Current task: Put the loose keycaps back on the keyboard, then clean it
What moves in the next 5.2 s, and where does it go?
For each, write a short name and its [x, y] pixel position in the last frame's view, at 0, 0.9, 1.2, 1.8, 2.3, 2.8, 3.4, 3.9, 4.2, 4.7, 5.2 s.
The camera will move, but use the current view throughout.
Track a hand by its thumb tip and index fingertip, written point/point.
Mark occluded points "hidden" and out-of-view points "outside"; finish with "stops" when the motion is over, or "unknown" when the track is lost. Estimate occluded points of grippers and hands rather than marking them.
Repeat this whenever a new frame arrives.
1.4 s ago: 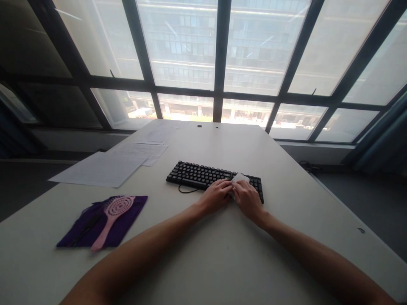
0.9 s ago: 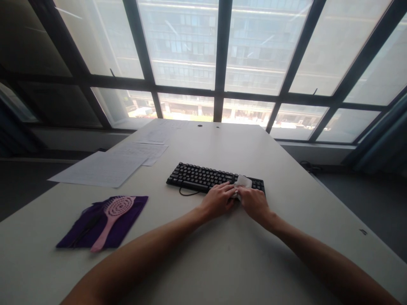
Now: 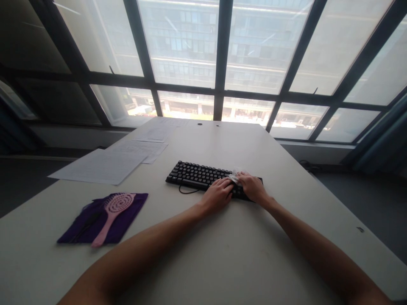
white cleaning wipe: [235, 177] [254, 182] [262, 186] [257, 178] [255, 183] [253, 179] [253, 179] [255, 187] [254, 185] [248, 182] [252, 179]
right hand: [240, 179]/[233, 177] [254, 194]/[246, 189] [267, 189]/[261, 183] [262, 182]/[256, 175] [257, 194]/[250, 182] [256, 188]/[250, 178] [260, 183]/[253, 175] [264, 198]/[254, 183] [263, 197]/[253, 183] [244, 195]/[234, 186] [259, 188]/[249, 181]

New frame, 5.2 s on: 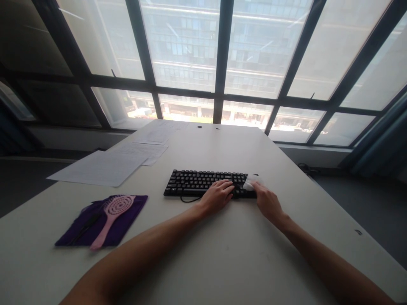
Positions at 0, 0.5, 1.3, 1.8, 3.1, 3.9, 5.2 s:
black keyboard: [214, 185] [214, 185] [217, 186] [220, 185] [220, 186] [221, 185] [223, 185]
white cleaning wipe: [252, 182] [254, 184] [225, 184] [183, 181] [183, 184] [212, 184] [207, 187]
left hand: [233, 195]/[237, 188] [232, 194]/[236, 188] [215, 195]/[222, 185] [170, 198]/[176, 185] [166, 191]/[171, 177] [165, 193]/[173, 180] [173, 190]/[177, 184]
right hand: [259, 191]/[249, 184] [261, 197]/[252, 185] [227, 202]/[215, 187] [176, 202]/[172, 187] [179, 204]/[170, 193] [213, 193]/[211, 183] [211, 199]/[201, 188]

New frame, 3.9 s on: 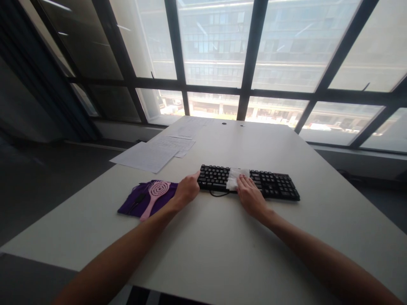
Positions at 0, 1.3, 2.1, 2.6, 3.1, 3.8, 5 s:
white cleaning wipe: [237, 179] [233, 181] [213, 179] [259, 179] [255, 180] [248, 180] [267, 165]
left hand: [194, 182]/[201, 171] [201, 179]/[204, 175] [200, 179]/[204, 174] [202, 180]/[205, 177] [206, 182]/[208, 175] [209, 182]/[209, 171] [221, 193]/[226, 182]
right hand: [238, 188]/[236, 178] [236, 194]/[227, 181] [215, 196]/[200, 186] [265, 191]/[252, 180] [259, 193]/[245, 181] [251, 190]/[244, 181] [277, 168]/[271, 168]

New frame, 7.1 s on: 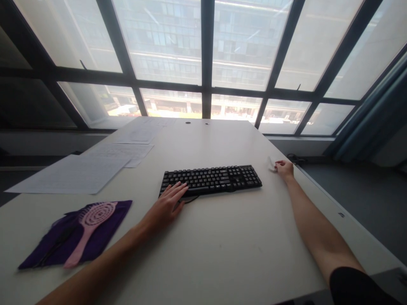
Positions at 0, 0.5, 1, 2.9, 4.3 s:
pink hairbrush: [92, 225] [92, 225] [92, 225] [92, 225] [88, 233]
left hand: [184, 202]/[190, 187] [184, 202]/[190, 187] [184, 202]/[190, 187] [184, 202]/[190, 188] [120, 214]/[115, 202]
right hand: [276, 163]/[275, 163] [269, 166]/[269, 163] [277, 160]/[275, 160] [272, 165]/[275, 166] [187, 197]/[178, 197]

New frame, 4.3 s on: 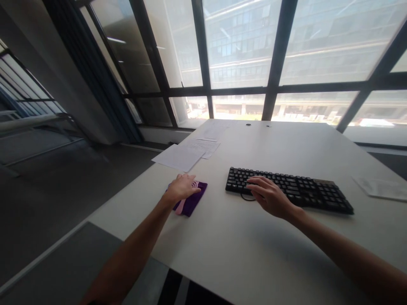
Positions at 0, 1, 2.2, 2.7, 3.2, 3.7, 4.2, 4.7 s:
pink hairbrush: [187, 193] [246, 167] [244, 165] [242, 166] [245, 169] [241, 173] stops
left hand: [201, 188]/[198, 179] [235, 180]/[229, 164] [236, 187]/[234, 173] [234, 186]/[233, 174] [233, 185]/[230, 173] stops
right hand: [253, 191]/[245, 189] [248, 172]/[243, 163] [247, 168]/[242, 166] [247, 171]/[241, 168] [251, 175]/[245, 169] [248, 177]/[241, 174] stops

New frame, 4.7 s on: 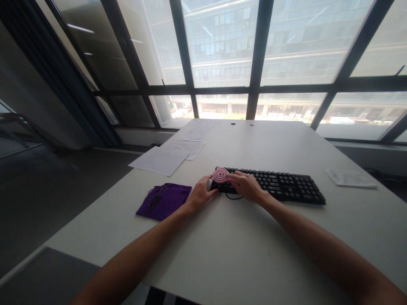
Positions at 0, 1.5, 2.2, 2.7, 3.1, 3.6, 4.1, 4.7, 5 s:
pink hairbrush: [226, 176] [224, 177] [228, 172] [230, 172] [230, 171] [230, 172] [230, 171] [232, 170] [228, 173]
right hand: [230, 179]/[225, 175] [230, 181]/[225, 178] [233, 176]/[228, 173] [234, 174]/[230, 172] [235, 174]/[231, 172] [234, 175]/[231, 171] [234, 174]/[231, 171] [235, 174]/[233, 171] [232, 176]/[229, 174]

